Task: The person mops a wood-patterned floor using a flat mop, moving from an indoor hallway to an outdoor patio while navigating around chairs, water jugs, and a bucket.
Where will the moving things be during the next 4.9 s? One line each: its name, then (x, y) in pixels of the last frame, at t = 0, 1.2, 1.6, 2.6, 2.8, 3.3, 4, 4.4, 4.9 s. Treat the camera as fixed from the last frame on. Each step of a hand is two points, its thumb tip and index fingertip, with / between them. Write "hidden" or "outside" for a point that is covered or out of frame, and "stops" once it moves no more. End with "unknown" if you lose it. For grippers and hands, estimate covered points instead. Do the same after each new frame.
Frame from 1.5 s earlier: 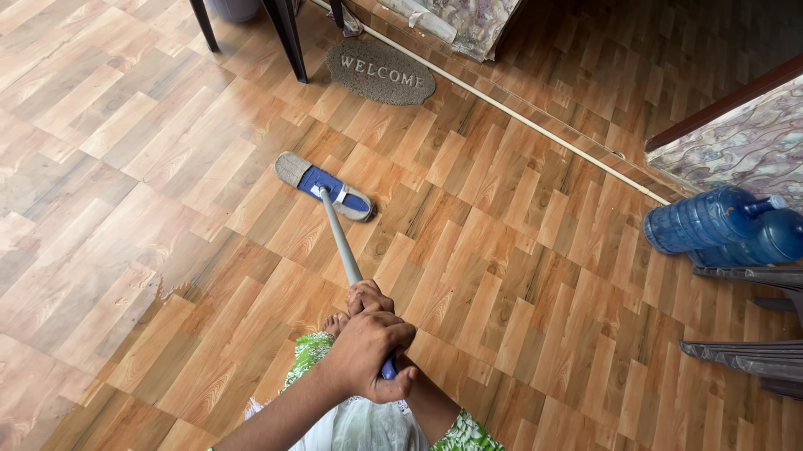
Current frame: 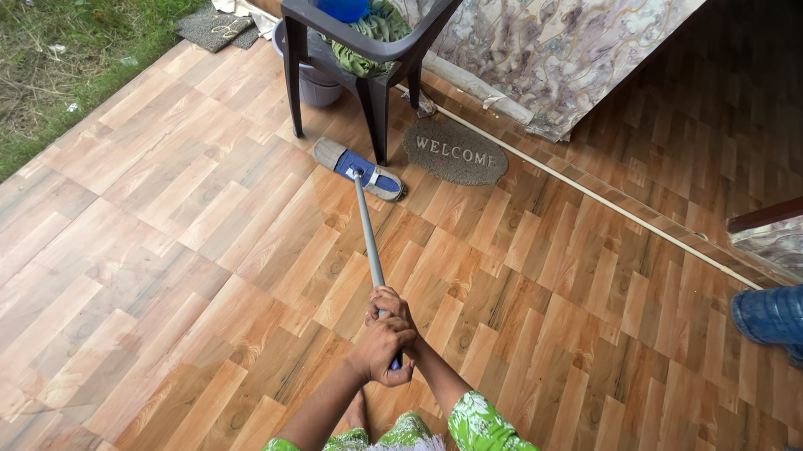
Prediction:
flat mop with blue head and grey handle: (364, 209) (359, 139) (313, 195) (301, 140) (313, 121) (352, 131) (371, 90) (337, 83) (295, 104)
left hand: (408, 367)/(406, 346) (409, 254)/(394, 244) (372, 342)/(361, 319) (359, 272)/(351, 253) (373, 232)/(366, 210) (414, 257)/(409, 247) (386, 183)/(385, 174) (335, 195)/(340, 179) (267, 231)/(263, 220)
right hand: (370, 302)/(378, 296) (362, 218)/(375, 204) (330, 284)/(343, 276) (332, 243)/(340, 240) (349, 212)/(353, 209) (380, 238)/(386, 233) (373, 180)/(376, 180) (335, 176)/(338, 178) (275, 207)/(285, 205)

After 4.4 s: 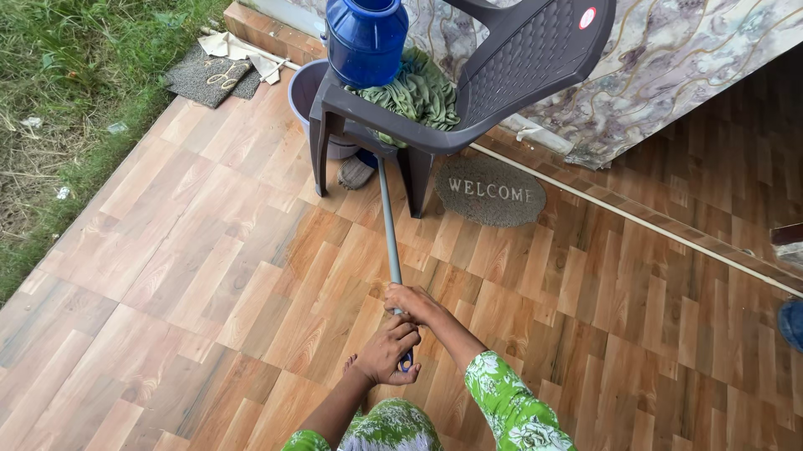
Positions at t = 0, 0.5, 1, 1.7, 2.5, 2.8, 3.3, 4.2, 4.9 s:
flat mop with blue head and grey handle: (386, 210) (363, 281) (365, 224) (362, 248) (363, 227) (363, 264) (337, 291) (333, 292) (303, 347)
left hand: (415, 368)/(414, 341) outside (364, 415)/(363, 382) outside/(353, 423) (342, 418)/(350, 388) outside/(350, 449) outside outside outside
right hand: (391, 305)/(395, 309) (350, 393)/(361, 389) (349, 341)/(362, 336) (345, 369)/(357, 365) (336, 343)/(351, 339) (333, 391)/(347, 389) (354, 413)/(351, 406) (320, 417)/(329, 412) outside

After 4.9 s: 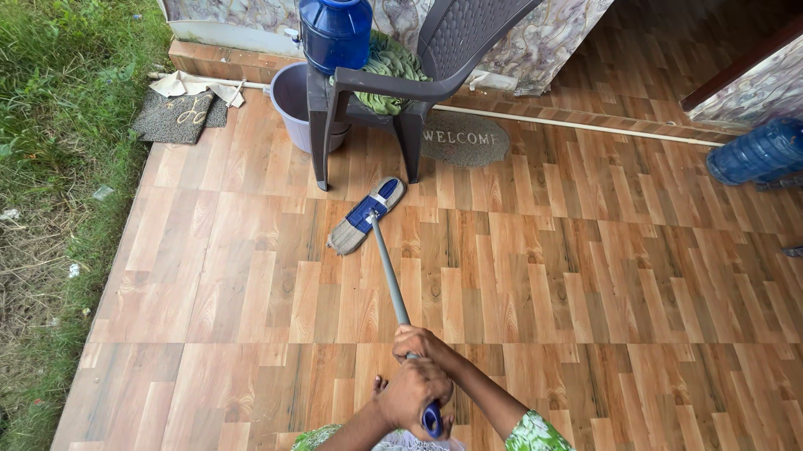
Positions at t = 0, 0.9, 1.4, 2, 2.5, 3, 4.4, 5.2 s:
flat mop with blue head and grey handle: (383, 248) (231, 408) (219, 251) (233, 171) (206, 130) (180, 123) (208, 72) (205, 90)
left hand: (443, 423)/(429, 404) outside (276, 429)/(275, 402) (288, 324)/(289, 302) (257, 252)/(254, 238) (214, 249)/(210, 238) (226, 177)/(219, 168) (233, 227)/(226, 215)
right hand: (399, 365)/(410, 359) outside (239, 360)/(253, 355) (259, 279)/(270, 274) (231, 221)/(239, 215) (205, 215)/(209, 209) (232, 173)/(238, 170) (222, 204)/(233, 200)

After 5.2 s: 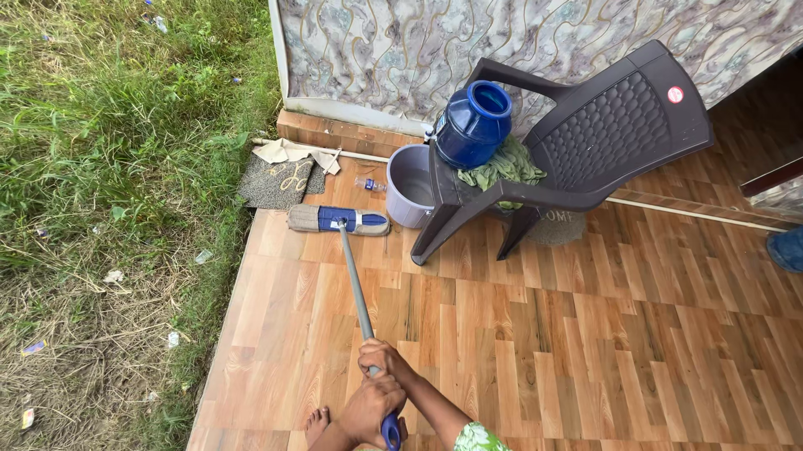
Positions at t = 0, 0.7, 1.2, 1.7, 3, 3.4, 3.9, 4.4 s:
flat mop with blue head and grey handle: (349, 253) (355, 243) (351, 404) (329, 439) outside outside outside outside
left hand: (395, 427)/(387, 412) (372, 413)/(369, 400) outside outside outside outside outside outside
right hand: (361, 375)/(371, 370) (356, 365)/(362, 360) outside outside outside outside outside outside

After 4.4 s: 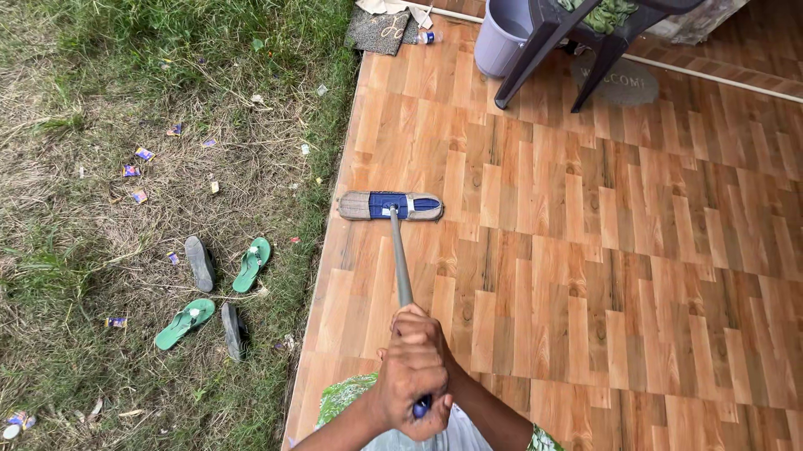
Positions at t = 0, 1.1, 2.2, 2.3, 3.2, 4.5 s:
flat mop with blue head and grey handle: (398, 241) (374, 196) (372, 48) (378, 52) outside (437, 56)
left hand: (448, 400)/(424, 393) (426, 328)/(412, 328) (434, 167)/(426, 158) (445, 176)/(433, 169) (425, 91)/(419, 79) (476, 193)/(468, 182)
right hand: (392, 343)/(407, 337) (379, 292)/(394, 291) (391, 147)/(403, 146) (395, 145)/(409, 146) (395, 93)/(403, 89) (438, 160)/(445, 157)

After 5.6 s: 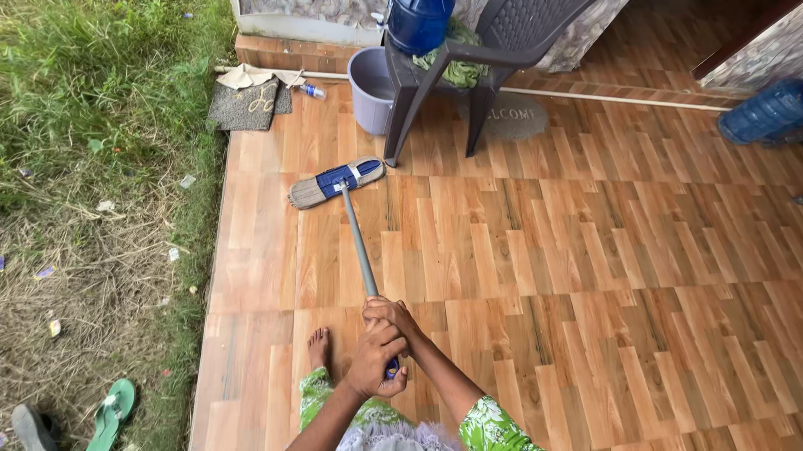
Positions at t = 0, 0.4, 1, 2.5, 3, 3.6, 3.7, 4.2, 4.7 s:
flat mop with blue head and grey handle: (351, 218) (397, 298) (401, 252) (444, 291) (472, 291) (472, 265) (456, 240) (443, 221) (499, 319)
left hand: (405, 372)/(400, 355) outside (440, 381)/(434, 348) outside/(503, 442) outside (563, 443)/(550, 428) (526, 397)/(519, 384) (503, 381)/(500, 368) outside
right hand: (367, 335)/(376, 331) (418, 414)/(422, 398) (407, 331)/(403, 330) (460, 411)/(461, 402) (502, 416)/(504, 414) (492, 382)/(504, 387) (477, 351)/(487, 356) (465, 341)/(472, 344) (522, 426)/(524, 424)

